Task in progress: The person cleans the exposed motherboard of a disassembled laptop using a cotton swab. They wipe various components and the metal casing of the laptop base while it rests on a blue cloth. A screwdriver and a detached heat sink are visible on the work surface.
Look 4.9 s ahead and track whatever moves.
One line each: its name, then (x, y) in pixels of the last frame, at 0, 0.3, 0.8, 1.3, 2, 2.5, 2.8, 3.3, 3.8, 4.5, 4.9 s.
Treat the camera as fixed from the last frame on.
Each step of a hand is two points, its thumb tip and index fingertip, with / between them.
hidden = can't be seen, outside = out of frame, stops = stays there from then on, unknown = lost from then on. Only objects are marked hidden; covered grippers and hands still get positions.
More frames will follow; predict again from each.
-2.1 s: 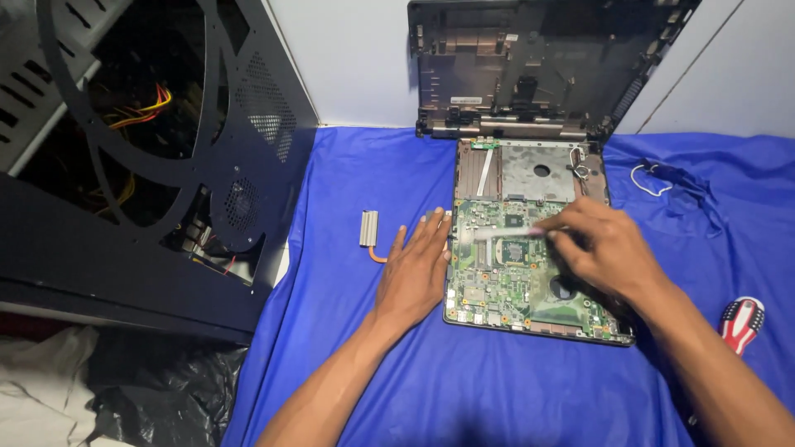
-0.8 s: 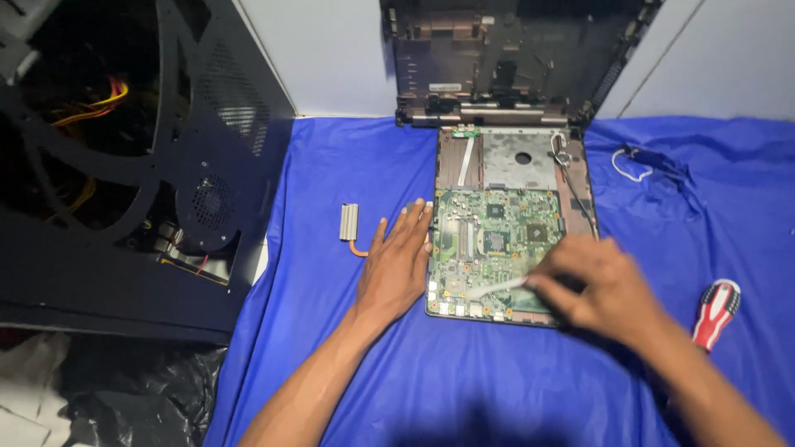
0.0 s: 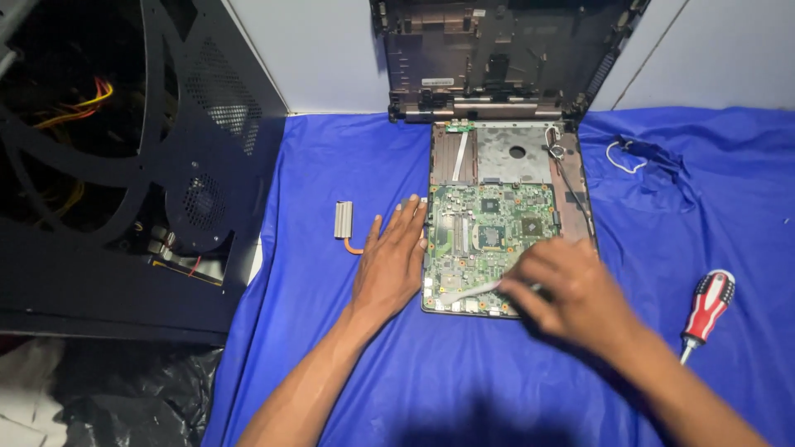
white and pink toothbrush: (493, 286) (480, 286) (487, 268) (516, 260) (490, 218) (504, 194) (559, 212) (591, 212) (596, 215) (608, 227) (590, 235)
right hand: (501, 286)/(512, 285) (489, 286)/(500, 286) (500, 275)/(503, 272) (549, 272)/(535, 259) (510, 231)/(503, 225) (523, 204)/(522, 197) (585, 223)/(576, 212) (614, 225)/(611, 215) (618, 225)/(614, 217) (633, 235)/(630, 231) (618, 244)/(613, 239)

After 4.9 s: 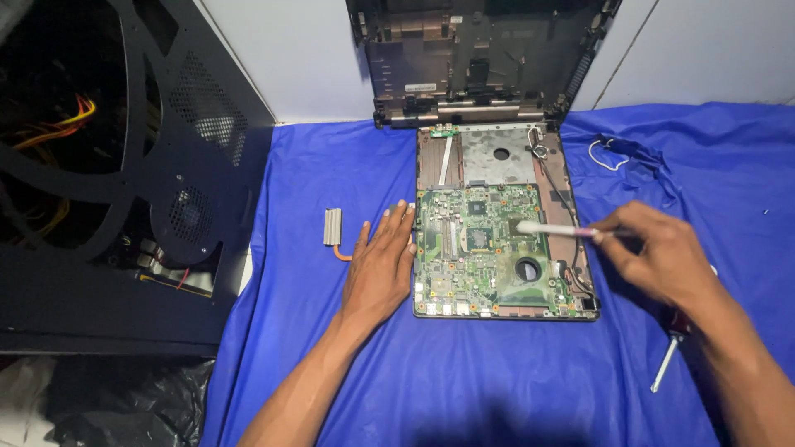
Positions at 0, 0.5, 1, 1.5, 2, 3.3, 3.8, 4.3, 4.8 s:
white and pink toothbrush: (575, 231) (584, 237) (592, 270) (607, 275) (568, 268) (529, 256) (521, 256) (534, 235) (547, 201)
right hand: (602, 238)/(597, 233) (596, 233)/(614, 236) (594, 240)/(621, 254) (605, 239)/(636, 259) (579, 232)/(609, 249) (540, 226)/(565, 244) (531, 245)/(554, 247) (546, 243)/(567, 239) (561, 231)/(551, 205)

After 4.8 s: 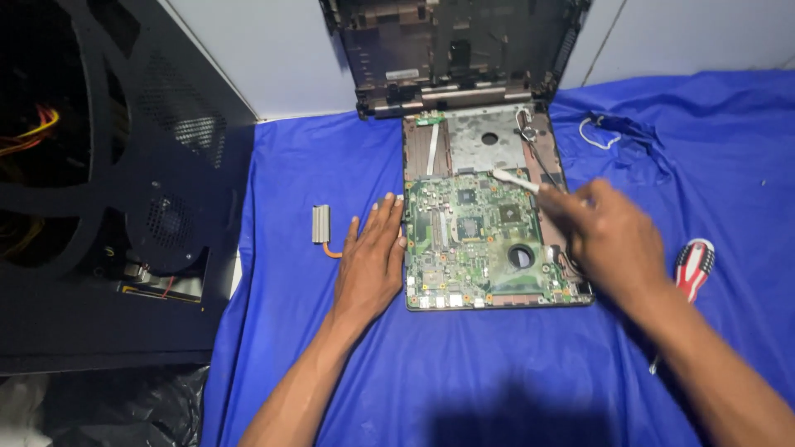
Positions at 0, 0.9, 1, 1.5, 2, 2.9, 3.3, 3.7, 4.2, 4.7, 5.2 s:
white and pink toothbrush: (538, 189) (531, 218) (529, 224) (534, 216) (516, 204) (496, 190) (513, 165) (481, 178) (469, 180) (468, 199) (498, 233)
right hand: (554, 218)/(543, 193) (533, 251)/(532, 223) (530, 263)/(530, 229) (535, 248)/(536, 218) (527, 238)/(521, 209) (521, 219)/(495, 192) (545, 166)/(521, 160) (520, 187)/(489, 178) (505, 188)/(480, 184) (502, 206)/(478, 208) (535, 239)/(509, 233)

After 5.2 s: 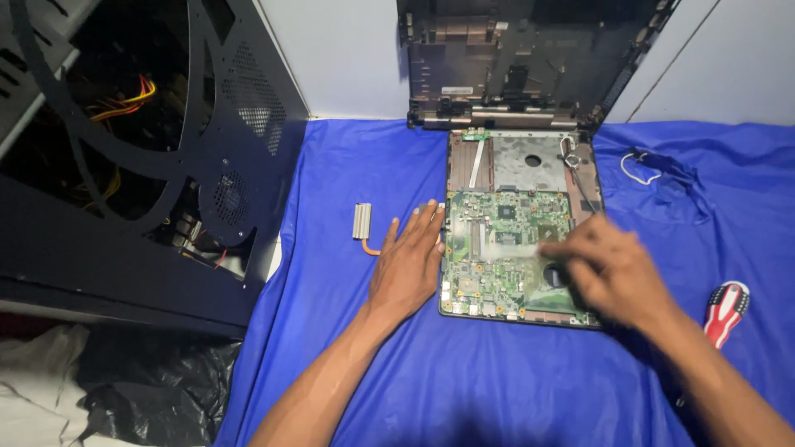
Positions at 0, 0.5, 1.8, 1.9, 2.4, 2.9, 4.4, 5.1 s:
white and pink toothbrush: (534, 250) (515, 272) (507, 288) (519, 292) (501, 301) (491, 298) (539, 280) (559, 252)
right hand: (570, 259)/(545, 250) (554, 288)/(521, 273) (539, 301)/(524, 291) (552, 302)/(535, 292) (528, 308)/(516, 304) (522, 306)/(510, 300) (557, 284)/(549, 276) (574, 257)/(573, 253)

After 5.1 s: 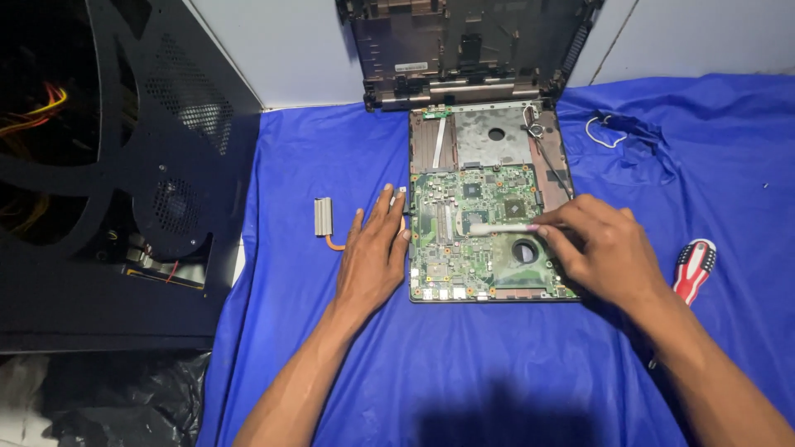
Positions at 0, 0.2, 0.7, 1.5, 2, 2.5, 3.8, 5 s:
white and pink toothbrush: (525, 228) (519, 238) (526, 224) (543, 213) (567, 207) (557, 206) (502, 128) (533, 248)
heat sink with copper pipe: (328, 240) (328, 240) (374, 228) (354, 202) (296, 214) (297, 226) stops
laptop base with green motherboard: (492, 200) (492, 200) (492, 200) (492, 200) (492, 200) (492, 200) (509, 234) (483, 218)
left hand: (403, 233)/(401, 193) (400, 233)/(385, 187) (376, 235)/(368, 214) (342, 218)/(340, 185) (279, 213)/(267, 202) (366, 177)/(357, 159) (452, 345)/(402, 317) (396, 206)/(379, 175)
right hand: (540, 232)/(539, 227) (537, 244)/(530, 236) (546, 230)/(543, 216) (556, 229)/(548, 227) (576, 234)/(589, 226) (576, 236)/(586, 230) (521, 146)/(526, 144) (539, 249)/(567, 245)

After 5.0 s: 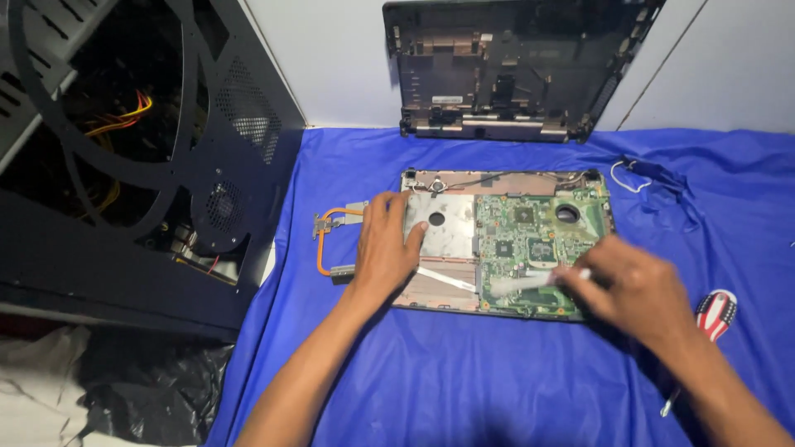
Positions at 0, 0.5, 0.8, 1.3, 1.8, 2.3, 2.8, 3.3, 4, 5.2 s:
white and pink toothbrush: (550, 278) (536, 251) (502, 287) (492, 251) (484, 265) (494, 279) (493, 338) (516, 314) (556, 315) (590, 262)
left hand: (421, 225)/(408, 194) (416, 229)/(402, 204) (417, 228)/(405, 204) (464, 265)/(470, 240) (468, 281)/(470, 236) (472, 280)/(472, 238) stops
right hand: (556, 280)/(584, 278) (552, 257)/(574, 250) (524, 355)/(507, 296) (502, 297)/(494, 253) (485, 305)/(486, 265) (506, 327)/(499, 281) (500, 402)/(493, 342) (524, 379)/(518, 319) (589, 330)/(563, 313) (595, 258)/(617, 260)

